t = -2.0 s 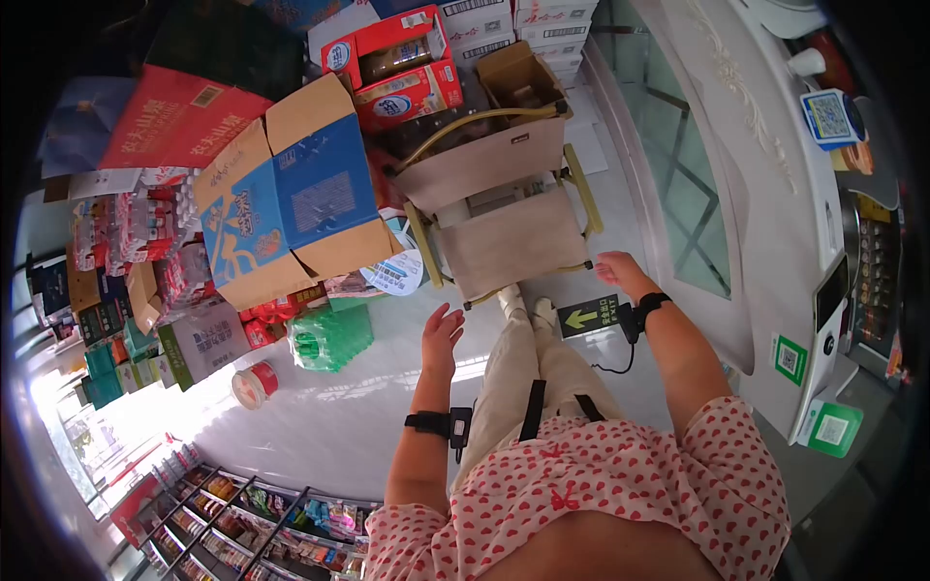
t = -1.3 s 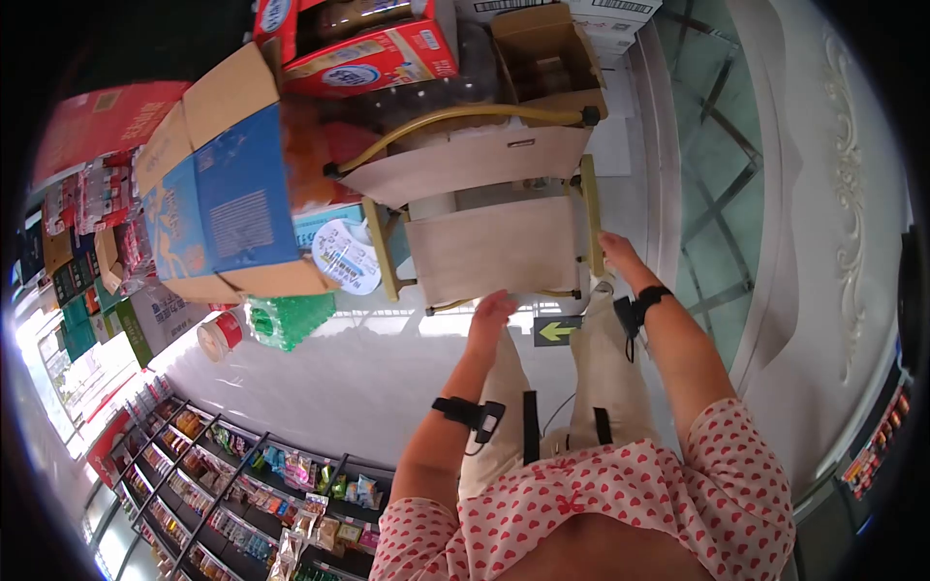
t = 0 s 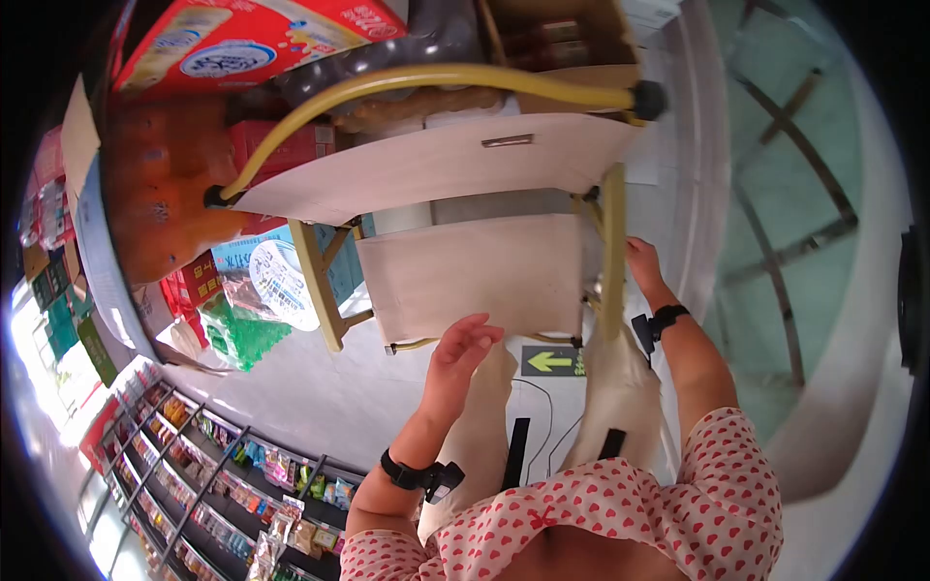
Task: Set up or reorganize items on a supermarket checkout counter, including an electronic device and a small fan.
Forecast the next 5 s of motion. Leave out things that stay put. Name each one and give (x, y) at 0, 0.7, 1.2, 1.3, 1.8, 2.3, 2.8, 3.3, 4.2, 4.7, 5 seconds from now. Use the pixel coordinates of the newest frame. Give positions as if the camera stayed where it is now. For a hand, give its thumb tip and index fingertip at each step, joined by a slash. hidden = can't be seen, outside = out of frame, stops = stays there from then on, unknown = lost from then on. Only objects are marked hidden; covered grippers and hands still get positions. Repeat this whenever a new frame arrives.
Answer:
paper banknote: hidden outside outside outside outside (776, 564) (829, 517) (864, 477) (873, 433) (880, 416) hidden
left hand: (486, 342)/(486, 317) outside outside outside outside (782, 572)/(778, 569) (830, 531)/(826, 530) unknown
right hand: (617, 244)/(615, 243) outside outside outside outside (774, 571)/(773, 568) (831, 524)/(831, 520) unknown

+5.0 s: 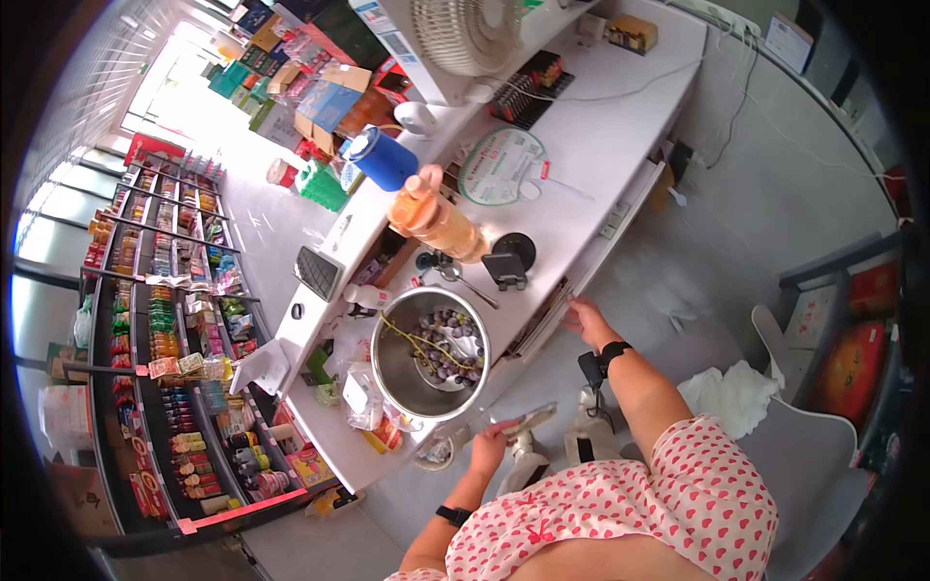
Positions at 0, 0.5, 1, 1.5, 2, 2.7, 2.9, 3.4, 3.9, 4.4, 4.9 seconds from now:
paper banknote: (529, 420) (555, 344) (555, 314) (555, 314) (555, 314) hidden hidden hidden hidden hidden hidden
white counter drawer: (593, 261) (617, 279) (601, 270) (588, 265) (598, 273) (578, 273) (579, 281) hidden hidden hidden hidden
left hand: (503, 436)/(516, 421) (540, 364)/(532, 351) (538, 415)/(536, 403) (519, 435)/(517, 425) (522, 441)/(522, 431) (504, 472)/(503, 460) (490, 478)/(490, 466) (407, 545)/(408, 532) (376, 574)/(375, 566) (322, 544)/(323, 538) (281, 475)/(285, 467)
right hand: (567, 297)/(571, 296) (604, 324)/(602, 319) (584, 311)/(588, 308) (564, 297)/(567, 294) (585, 312)/(583, 308) (553, 286)/(552, 283) (560, 323)/(555, 322) (496, 468)/(492, 463) (413, 516)/(414, 512) (338, 488)/(340, 485) (323, 461)/(325, 456)

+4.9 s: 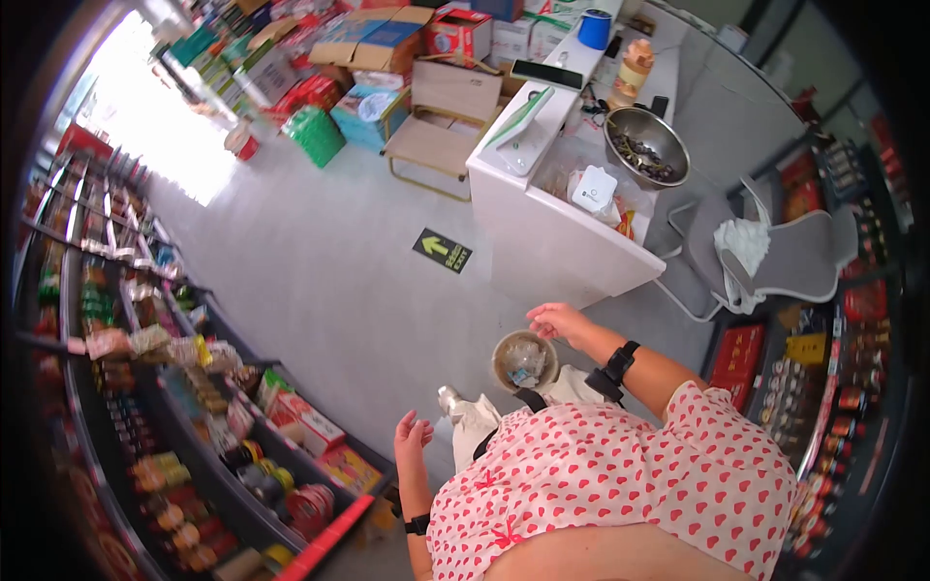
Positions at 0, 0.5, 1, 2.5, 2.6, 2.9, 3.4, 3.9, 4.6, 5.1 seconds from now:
small white electronic device: (594, 189) (594, 189) (594, 189) (611, 173) (592, 167) (508, 115) (415, 84) (394, 91) (390, 93) (384, 91)
left hand: (419, 421)/(414, 411) (359, 360)/(361, 350) (353, 268)/(356, 260) (435, 169)/(447, 166) (445, 159)/(463, 154) (448, 123)/(486, 98) (393, 70)/(437, 78) (376, 81)/(414, 82) (373, 86)/(408, 82) (365, 84)/(402, 79)
right hand: (537, 319)/(529, 319) (522, 303)/(515, 300) (606, 184)/(619, 180) (628, 180)/(644, 150) (608, 171)/(629, 136) (510, 116)/(556, 82) (450, 65)/(462, 58) (422, 66)/(425, 63) (420, 72)/(422, 73) (411, 71)/(413, 72)

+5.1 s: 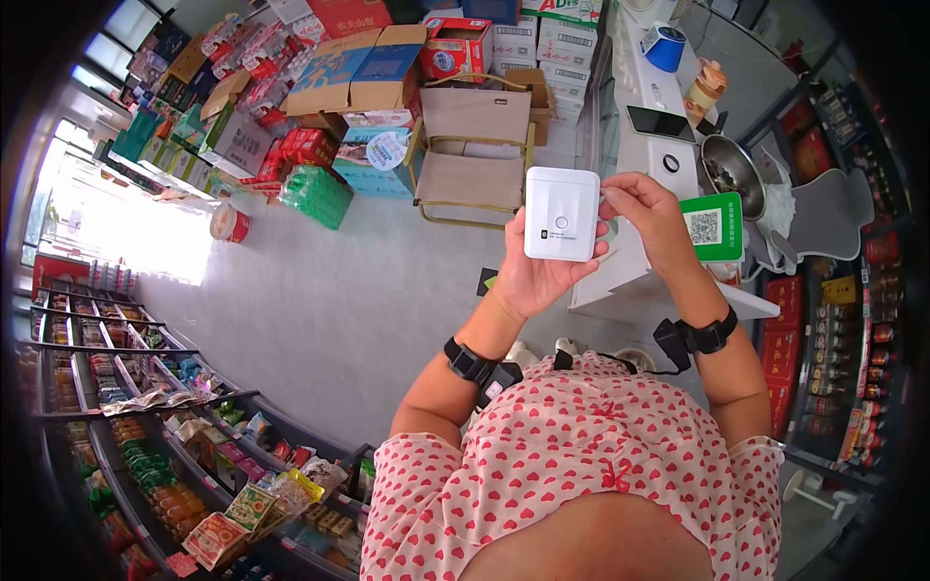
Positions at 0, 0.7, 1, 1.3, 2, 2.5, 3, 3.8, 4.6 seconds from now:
small white electronic device: (561, 215) (551, 210) (543, 208) (538, 209) (519, 244) (520, 253) (542, 227) (692, 327) (771, 398)
left hand: (526, 201)/(590, 199) (516, 199)/(580, 193) (508, 197)/(575, 192) (503, 199)/(570, 194) (463, 240)/(547, 217) (463, 246)/(541, 226) (524, 210)/(579, 214) (670, 309)/(714, 325) (775, 393)/(774, 401)

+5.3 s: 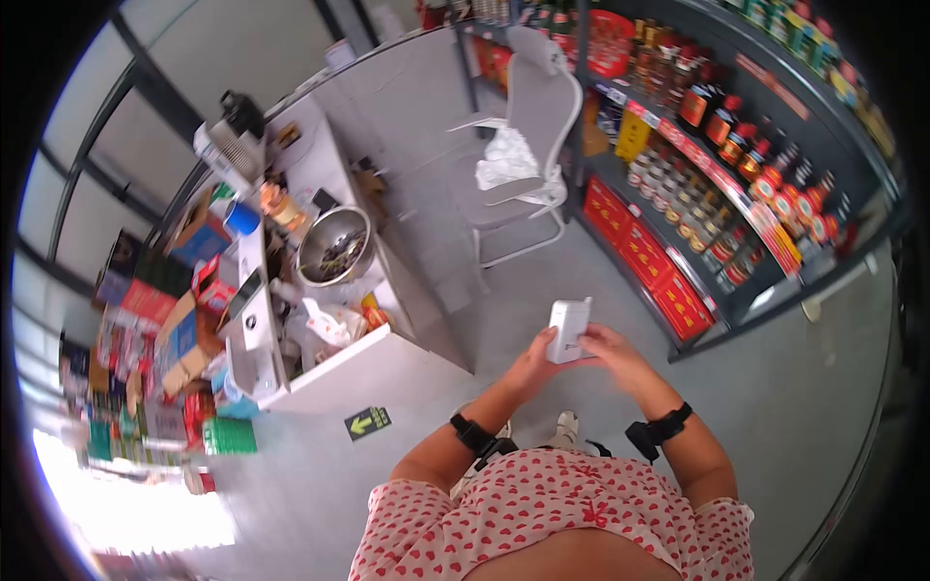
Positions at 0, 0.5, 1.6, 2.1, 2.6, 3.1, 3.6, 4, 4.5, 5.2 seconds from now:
small white electronic device: (568, 330) (548, 252) (346, 168) (300, 195) (285, 200) (285, 181) (270, 176) (273, 163) (284, 127) (291, 136)
white box fan: (227, 153) (227, 153) (227, 153) (227, 153) (227, 153) (225, 165) (257, 113) (311, 72) (351, 39) (300, 106)
left hand: (550, 328)/(577, 325) (528, 247)/(551, 249) (335, 176)/(346, 171) (291, 202)/(298, 199) (277, 204)/(279, 206) (280, 180)/(279, 191) (264, 174)/(266, 184) (265, 162)/(270, 172) (276, 127)/(281, 133) (284, 132)/(287, 143)
right hand: (581, 340)/(573, 328) (562, 248)/(554, 253) (353, 140)/(349, 152) (279, 122)/(276, 130) (208, 113)/(209, 120) (194, 128)/(196, 134) (225, 90)/(230, 98) (292, 52)/(295, 54) (331, 26)/(332, 25) (284, 90)/(284, 92)

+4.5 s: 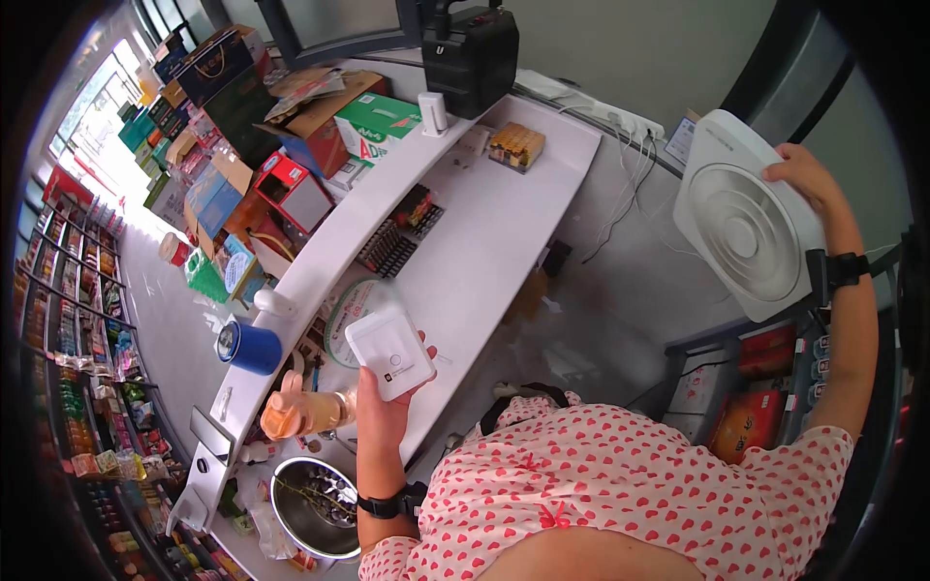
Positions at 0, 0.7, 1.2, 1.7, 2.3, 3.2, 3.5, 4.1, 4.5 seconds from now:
small white electronic device: (389, 353) (382, 391) (382, 383) (400, 339) (408, 312) (320, 263) stops
white box fan: (747, 218) (557, 167) (511, 171) (499, 169) (506, 166) stops
left hand: (358, 363)/(390, 327) (358, 407)/(373, 373) (360, 397)/(371, 366) (380, 347)/(398, 324) (384, 319)/(408, 297) (330, 322)/(342, 307) (343, 328)/(352, 314) (420, 209)/(418, 195) (544, 116)/(528, 96)
right hand: (770, 175)/(769, 163) (554, 131)/(555, 123) (497, 117)/(509, 122) (483, 108)/(491, 113) (489, 148)/(483, 140) (345, 256)/(342, 263) (332, 257)/(335, 258) (525, 251)/(517, 256) (579, 217)/(575, 218)

